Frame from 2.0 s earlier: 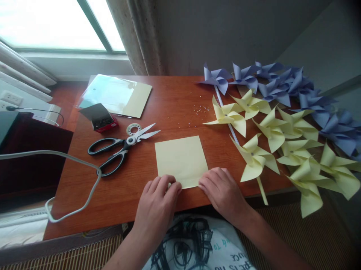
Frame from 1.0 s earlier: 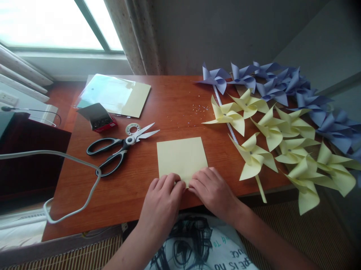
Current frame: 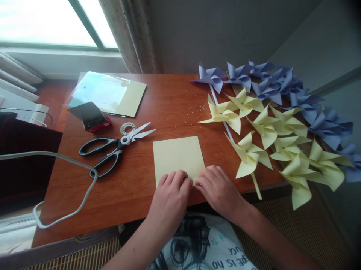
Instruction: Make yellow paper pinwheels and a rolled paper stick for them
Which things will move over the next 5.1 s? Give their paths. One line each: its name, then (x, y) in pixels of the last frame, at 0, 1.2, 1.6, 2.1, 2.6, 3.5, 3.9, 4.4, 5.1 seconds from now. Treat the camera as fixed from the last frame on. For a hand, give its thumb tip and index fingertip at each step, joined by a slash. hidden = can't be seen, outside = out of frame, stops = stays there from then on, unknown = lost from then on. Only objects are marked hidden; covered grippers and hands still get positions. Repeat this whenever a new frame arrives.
left hand: (187, 187)/(189, 190) (186, 185)/(188, 188) (185, 186)/(186, 189) (187, 189)/(190, 190) (185, 186)/(188, 187) (175, 189)/(177, 191) (161, 194)/(163, 191) (180, 187)/(180, 189) (177, 187)/(178, 187)
right hand: (195, 184)/(199, 187) (200, 184)/(201, 187) (197, 185)/(198, 188) (196, 183)/(200, 187) (210, 183)/(211, 189) (196, 182)/(199, 187) (197, 183)/(199, 188) stops

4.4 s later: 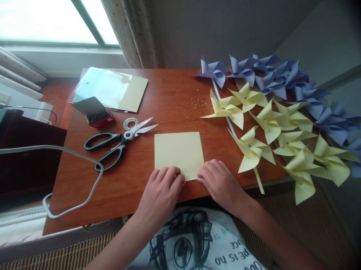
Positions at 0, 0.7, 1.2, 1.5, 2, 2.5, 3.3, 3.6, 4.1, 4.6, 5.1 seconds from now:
left hand: (182, 181)/(182, 182) (179, 180)/(180, 181) (176, 182)/(177, 182) (165, 186)/(167, 186) (170, 184)/(172, 185) (168, 183)/(168, 184) (158, 189)/(158, 187) (162, 186)/(164, 187) (157, 188)/(159, 186) (160, 186)/(161, 185) (154, 194)/(159, 189)
right hand: (198, 177)/(200, 181) (199, 179)/(200, 182) (185, 179)/(188, 183) stops

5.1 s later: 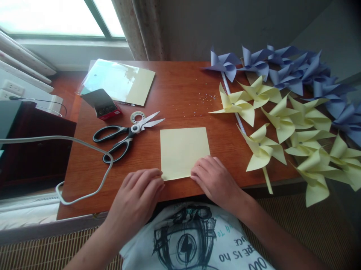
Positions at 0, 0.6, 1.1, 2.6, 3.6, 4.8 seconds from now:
left hand: (160, 188)/(165, 183) (190, 205)/(193, 184) (186, 203)/(193, 184) (181, 204)/(187, 185) (168, 176)/(170, 177) (176, 203)/(176, 177)
right hand: (193, 174)/(195, 179) (193, 175)/(194, 178) (199, 187)/(190, 176) (199, 186)/(192, 174) (191, 188)/(181, 178) (188, 188)/(179, 176)

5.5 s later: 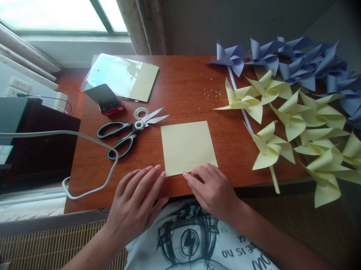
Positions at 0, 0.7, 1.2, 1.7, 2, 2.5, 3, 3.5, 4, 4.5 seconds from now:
left hand: (165, 196)/(168, 176) (177, 178)/(181, 173) (182, 177)/(184, 175) (178, 173)/(179, 176) (176, 173)/(177, 177) (176, 174)/(177, 177) (179, 172)/(179, 174) (184, 172)/(187, 173) (185, 172)/(187, 174) (185, 176)/(190, 171)
right hand: (191, 183)/(183, 174) (196, 172)/(193, 173) (193, 170)/(192, 173) (198, 168)/(199, 172) (200, 167)/(202, 172) (212, 165)/(215, 171) (212, 164)/(214, 169) (211, 165)/(212, 169) (196, 167)/(198, 171) (198, 168)/(197, 170)

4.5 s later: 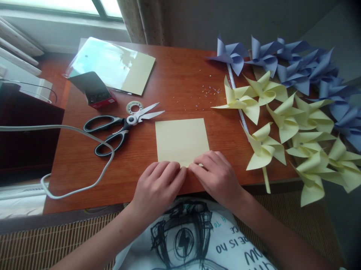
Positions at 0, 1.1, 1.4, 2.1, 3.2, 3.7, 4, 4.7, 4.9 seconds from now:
yellow square paper sheet: (182, 143) (191, 141) (190, 141) (191, 141) (189, 141) (187, 139) stops
left hand: (179, 175)/(184, 171) (188, 192)/(194, 173) (189, 192)/(192, 172) (180, 190)/(184, 171) (176, 168)/(179, 167) (177, 168)/(179, 166) (182, 167)/(182, 169) (176, 165)/(179, 167) (177, 164)/(179, 165)
right hand: (193, 168)/(191, 170) (198, 185)/(196, 168) (207, 189)/(209, 171) (194, 185)/(191, 167) (196, 167)/(195, 173) (194, 172)/(189, 164) (194, 170)/(190, 169) (190, 161)/(192, 165) (192, 160)/(193, 163)

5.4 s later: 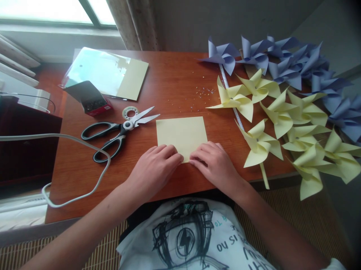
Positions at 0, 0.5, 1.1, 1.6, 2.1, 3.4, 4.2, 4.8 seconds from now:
left hand: (179, 162)/(178, 164) (170, 160)/(173, 159) (179, 170)/(183, 166) (175, 174)/(181, 165) (163, 168)/(167, 167) (162, 171)/(163, 172) (161, 169)/(164, 170) (174, 168)/(177, 167)
right hand: (190, 160)/(192, 162) (195, 157)/(196, 159) (197, 157)/(197, 159) (205, 164)/(199, 162) (207, 162)/(202, 164) (208, 164)/(206, 168) (190, 165)/(189, 169) (187, 162)/(186, 165)

